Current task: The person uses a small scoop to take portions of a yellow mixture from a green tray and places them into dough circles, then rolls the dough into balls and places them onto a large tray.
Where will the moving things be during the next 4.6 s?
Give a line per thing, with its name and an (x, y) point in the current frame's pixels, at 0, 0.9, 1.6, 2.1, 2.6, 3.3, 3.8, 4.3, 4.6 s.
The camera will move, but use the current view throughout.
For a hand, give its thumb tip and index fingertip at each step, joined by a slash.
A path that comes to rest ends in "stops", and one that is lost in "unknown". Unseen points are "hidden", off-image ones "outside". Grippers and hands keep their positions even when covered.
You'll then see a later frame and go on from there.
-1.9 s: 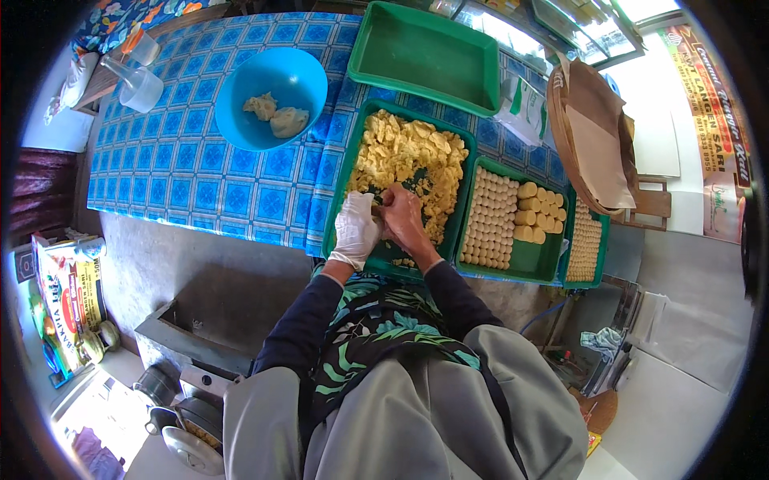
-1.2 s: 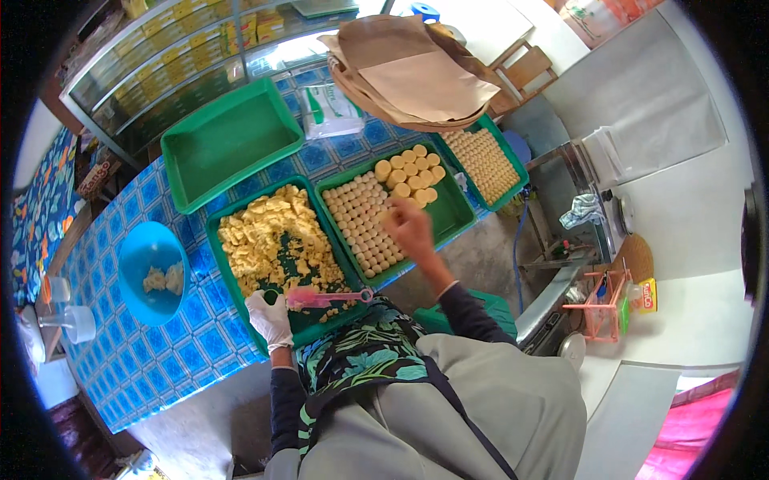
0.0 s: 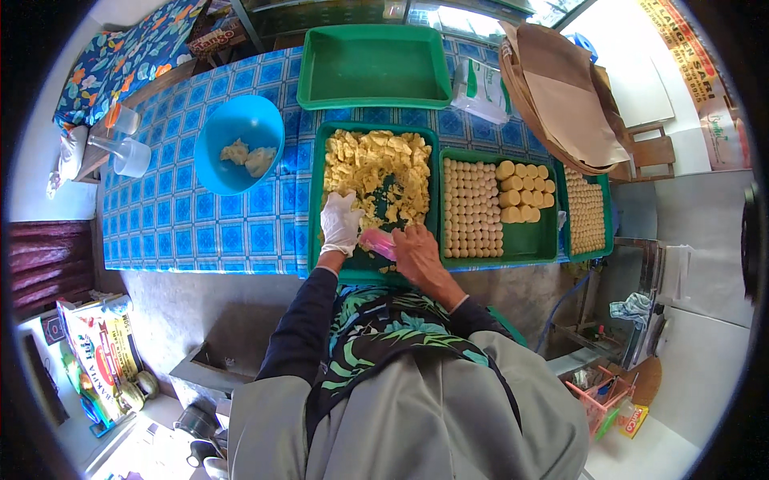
pink plastic spatula: (387, 246) (381, 221) (374, 212) (363, 218) (384, 224) (381, 234) (410, 240) stops
small green ring mold: (357, 216) (351, 210) (352, 211) (344, 218) (357, 206) (356, 219) (359, 222) (345, 245) (346, 230)
molded yellow filling disc: hidden hidden hidden hidden hidden (351, 218) (357, 222) (346, 223) (430, 212)
left hand: (363, 214)/(352, 195) (355, 222)/(337, 202) (353, 211)/(338, 198) (350, 226)/(337, 202) (359, 212)/(357, 195) (356, 227)/(350, 201) (357, 226)/(354, 212) (358, 258)/(348, 244) (358, 235)/(342, 219)
right hand: (400, 244)/(391, 224) (384, 223)/(380, 216) (382, 219)/(371, 204) (375, 227)/(360, 205) (396, 227)/(382, 208) (403, 248)/(382, 220) (357, 220)/(366, 216) (356, 232)/(342, 216) (425, 219)/(439, 193)

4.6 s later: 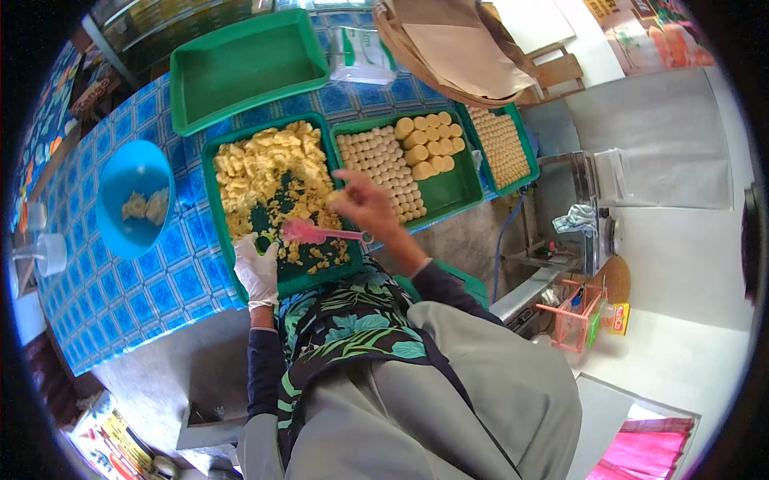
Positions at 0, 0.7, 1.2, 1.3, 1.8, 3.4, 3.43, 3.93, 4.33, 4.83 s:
pink plastic spatula: (320, 233) (320, 233) (320, 233) (320, 233) (306, 233) (268, 220) (268, 221) (284, 234) (279, 209) (267, 219)
small green ring mold: (262, 245) (261, 244) (264, 242) (263, 243) (264, 200) (258, 225) (256, 226) (266, 215) (269, 212) (258, 220)
molded yellow filling disc: (335, 199) (449, 161) stops
left hand: (275, 246)/(255, 235) (274, 245)/(254, 236) (276, 244)/(257, 236) (276, 243)/(256, 234) (270, 199)/(259, 187) (265, 230)/(246, 206) (265, 231)/(246, 207) (279, 228)/(270, 220) (266, 213)/(254, 210) (268, 217)/(249, 207)
right hand: (334, 206)/(340, 175) (444, 167)/(453, 140) (447, 165)/(456, 142) (451, 165)/(456, 143) (330, 234)/(313, 219) (288, 225)/(273, 210) (288, 225)/(274, 211) (296, 232)/(293, 229) (300, 217)/(287, 207) (290, 218)/(274, 208)

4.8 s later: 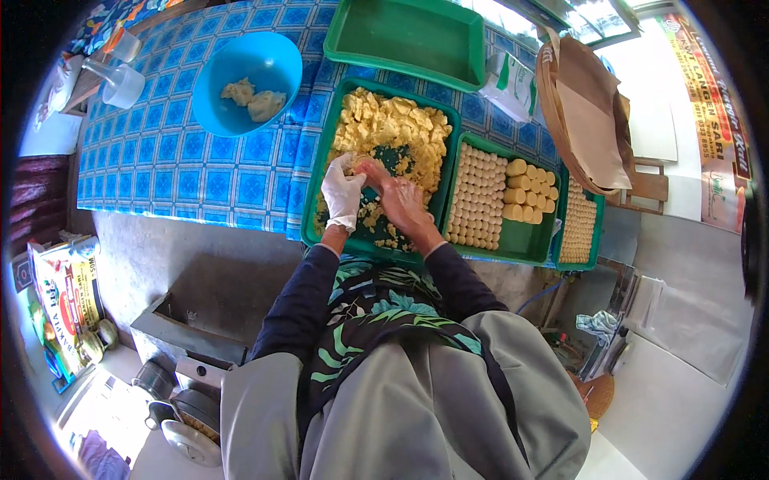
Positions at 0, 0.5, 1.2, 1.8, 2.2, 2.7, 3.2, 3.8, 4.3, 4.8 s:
pink plastic spatula: (375, 175) (365, 168) (369, 180) (386, 199) (428, 223) (428, 223) (428, 223) (428, 223) (428, 223) (402, 207)
small green ring mold: (352, 172) (351, 176) (350, 182) (361, 173) (361, 177) (347, 213) (347, 192) (343, 189) (375, 157) (381, 145)
molded yellow filling disc: hidden hidden hidden (361, 172) (363, 178) (355, 181) (511, 211) (535, 216) stops
left hand: (364, 174)/(350, 156) (358, 185)/(344, 154) (357, 186)/(350, 166) (360, 184)/(357, 159) (361, 180)/(357, 165) (353, 219)/(341, 203) (357, 199)/(343, 182) (352, 198)/(339, 183) (383, 163)/(375, 140) (384, 158)/(382, 147)
right hand: (385, 186)/(373, 170) (372, 182)/(367, 168) (376, 186)/(366, 165) (394, 209)/(380, 183) (363, 175)/(371, 172) (357, 191)/(353, 172) (511, 208)/(524, 204) (532, 226)/(547, 219) (511, 216)/(520, 206) (397, 224)/(397, 205)

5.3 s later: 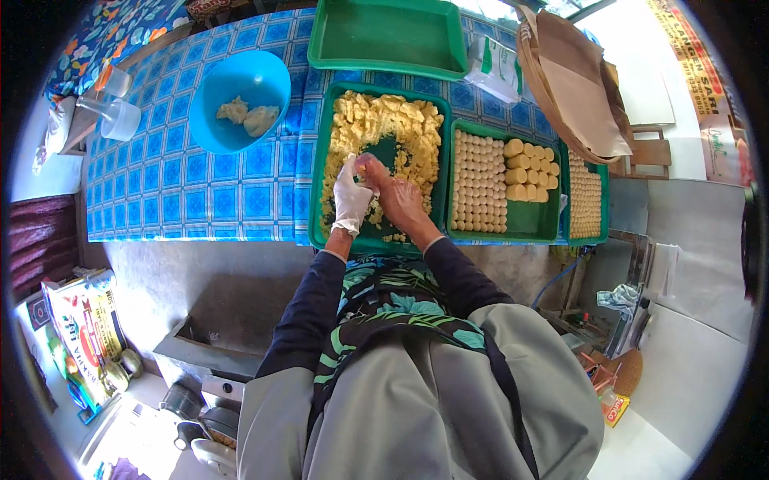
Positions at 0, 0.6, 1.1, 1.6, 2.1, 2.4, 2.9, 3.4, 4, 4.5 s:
pink plastic spatula: (375, 172) (397, 199) (387, 177) (375, 172) (398, 186) (439, 200) stops
small green ring mold: (359, 178) (370, 173) (366, 173) (353, 179) (372, 170) (369, 172) (353, 202) (342, 202) (355, 193) (353, 161)
molded yellow filling disc: hidden hidden hidden hidden (373, 169) (372, 172) (366, 178) (511, 188) hidden hidden
left hand: (365, 186)/(350, 156) (375, 194)/(370, 183) (369, 174)/(363, 170) (363, 184)/(342, 153) (370, 182)/(372, 150) (372, 176)/(371, 161) (361, 206)/(349, 188) (353, 207)/(341, 191) (361, 198)/(352, 183) (354, 162)/(348, 148)
right hand: (377, 187)/(369, 171) (393, 201)/(394, 195) (395, 186)/(382, 167) (378, 187)/(370, 168) (402, 199)/(391, 186) (384, 172)/(387, 167) (373, 184)/(373, 167) (506, 186)/(517, 182) (545, 204)/(555, 200) (442, 190)/(440, 177)

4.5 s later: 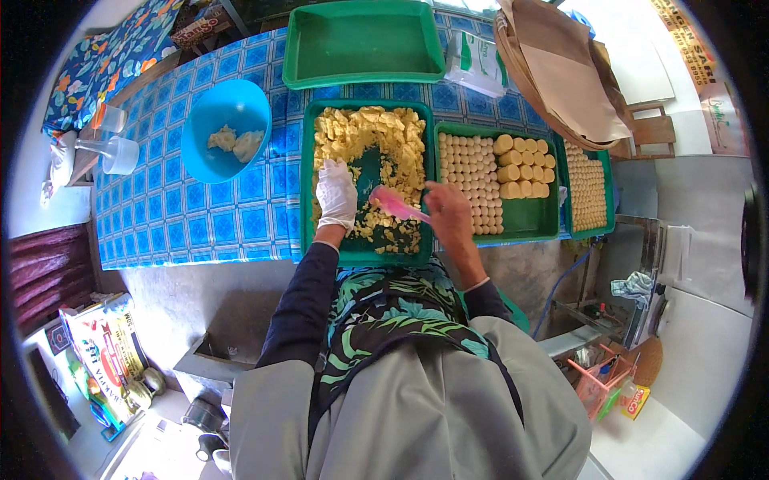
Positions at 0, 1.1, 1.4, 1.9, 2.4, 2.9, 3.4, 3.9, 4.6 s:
pink plastic spatula: (401, 209) (345, 256) (337, 242) (344, 247) (339, 192) (345, 250) (337, 236) (376, 183) (360, 211)
small green ring mold: (345, 174) (338, 171) (338, 162) (342, 150) (342, 142) (352, 155) (344, 159) (345, 184) (370, 170)
left hand: (347, 175)/(339, 162) (351, 179)/(337, 167) (350, 169)/(336, 157) (354, 158)/(340, 143) (353, 151)/(338, 133) (358, 166)/(353, 147) (350, 172)/(350, 153) (348, 192)/(351, 183) (375, 176)/(372, 167)
right hand: (434, 197)/(431, 184) (378, 248)/(379, 246) (351, 245)/(350, 241) (359, 252)/(362, 250) (335, 207)/(339, 204) (364, 248)/(365, 249) (359, 236)/(360, 234) (381, 204)/(388, 206) (368, 224)/(369, 229)

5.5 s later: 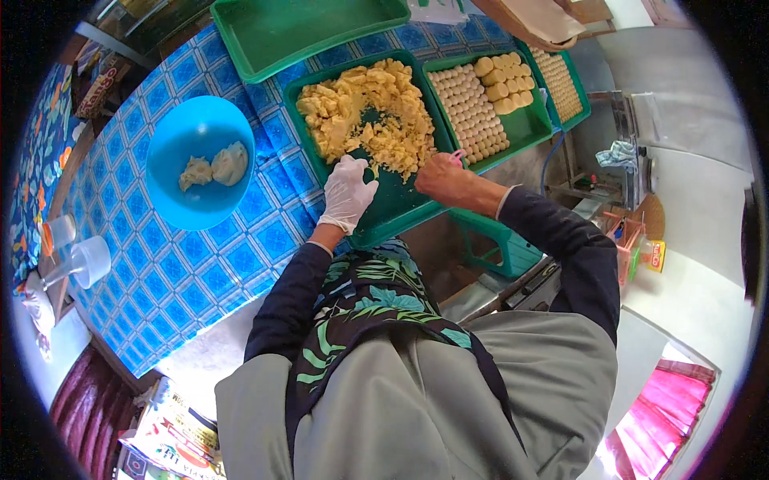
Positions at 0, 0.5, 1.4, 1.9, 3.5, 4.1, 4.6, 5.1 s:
pink plastic spatula: (440, 166) (425, 157) (415, 186) (411, 172) (387, 142) (375, 142) (394, 128) (378, 139)
small green ring mold: (367, 173) (367, 173) (361, 168) (375, 158) (367, 144) (355, 149) (367, 135) (359, 144)
left hand: (374, 184)/(364, 165) (375, 182)/(365, 164) (371, 178)/(360, 160) (382, 168)/(353, 131) (375, 143)/(366, 136) (363, 148)/(345, 137) (377, 139)/(358, 124) (366, 152)/(344, 127)
right hand: (437, 186)/(438, 182) (438, 157)/(438, 154) (429, 193)/(429, 189) (410, 164)/(416, 164) (399, 161)/(391, 146) (382, 151)/(363, 132) (406, 140)/(384, 117) (384, 147)/(368, 130)

